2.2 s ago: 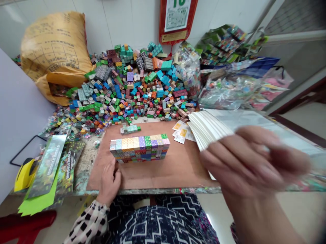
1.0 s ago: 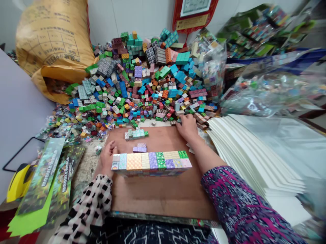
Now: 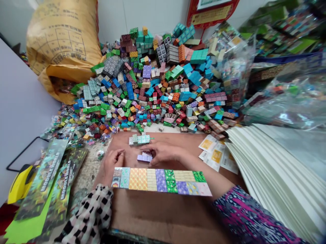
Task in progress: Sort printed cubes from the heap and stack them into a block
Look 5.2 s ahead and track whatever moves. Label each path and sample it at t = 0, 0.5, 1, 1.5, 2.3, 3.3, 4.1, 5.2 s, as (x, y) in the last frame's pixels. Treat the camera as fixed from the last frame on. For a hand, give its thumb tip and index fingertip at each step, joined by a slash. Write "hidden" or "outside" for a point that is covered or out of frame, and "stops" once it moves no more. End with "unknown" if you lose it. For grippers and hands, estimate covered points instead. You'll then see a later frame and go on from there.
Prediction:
mint-green cube row: (141, 140) (141, 140) (141, 140) (141, 140) (144, 145) stops
purple and maroon cube cluster: (145, 157) (148, 159) (163, 144) hidden hidden hidden (169, 146) (172, 147)
left hand: (122, 154)/(124, 151) (122, 154)/(125, 151) (123, 154)/(125, 151) (126, 156)/(125, 147) (131, 152)/(131, 140) (137, 153)/(134, 142) stops
right hand: (151, 167)/(137, 153) (151, 166)/(140, 157) (163, 150)/(161, 145) (149, 146)/(150, 137) (149, 152)/(149, 139) (144, 145)/(141, 134) (174, 155)/(160, 140) (185, 148)/(178, 147)

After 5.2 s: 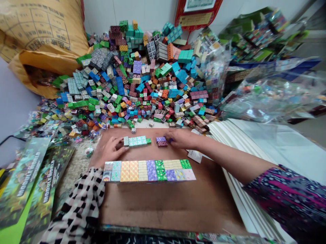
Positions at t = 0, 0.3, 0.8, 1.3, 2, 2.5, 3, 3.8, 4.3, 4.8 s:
purple and maroon cube cluster: (161, 141) (161, 141) (163, 145) (141, 139) (134, 140) stops
short green and brown cube strip: (131, 126) (131, 126) (131, 126) (131, 126) (131, 126) (131, 126) (132, 123) (155, 133) stops
right hand: (173, 141)/(167, 141) (172, 142)/(161, 138) (166, 146)/(164, 144) (144, 146)/(141, 141) (139, 134)/(139, 128) (129, 130)/(135, 128) (136, 128)/(135, 127) (159, 139)/(151, 130) (157, 138)/(153, 130) (161, 139)/(153, 132)

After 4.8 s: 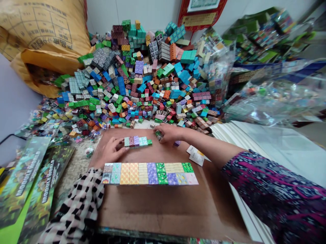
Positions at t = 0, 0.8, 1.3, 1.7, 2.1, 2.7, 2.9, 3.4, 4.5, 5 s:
right hand: (162, 141)/(154, 133) (172, 143)/(169, 142) (151, 136)/(149, 138) (153, 137)/(149, 138) (151, 136)/(151, 138) (149, 147)/(149, 139) (148, 146)/(148, 139) (164, 140)/(159, 135) unknown

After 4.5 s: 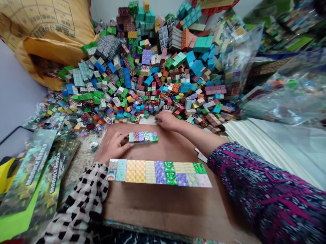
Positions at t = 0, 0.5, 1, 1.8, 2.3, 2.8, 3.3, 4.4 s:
green, brown and grey cube cluster: hidden (139, 119) (136, 120) (149, 122) (163, 130) stops

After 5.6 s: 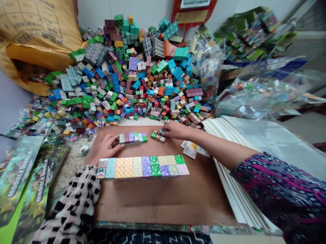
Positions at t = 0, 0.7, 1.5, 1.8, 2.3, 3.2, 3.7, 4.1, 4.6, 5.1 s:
green, brown and grey cube cluster: (158, 136) (157, 135) (156, 136) (157, 136) (157, 137) (158, 144) stops
grey-brown printed cubes: hidden hidden hidden hidden hidden (166, 120) (149, 127) (148, 134) stops
right hand: (162, 134)/(164, 136) (158, 139)/(155, 132) (155, 139)/(157, 132) (155, 139)/(158, 133) (157, 140)/(158, 137) (172, 122)/(168, 121) (148, 131)/(146, 127) (151, 133)/(147, 136) (149, 143)/(143, 136) (162, 152)/(153, 136)

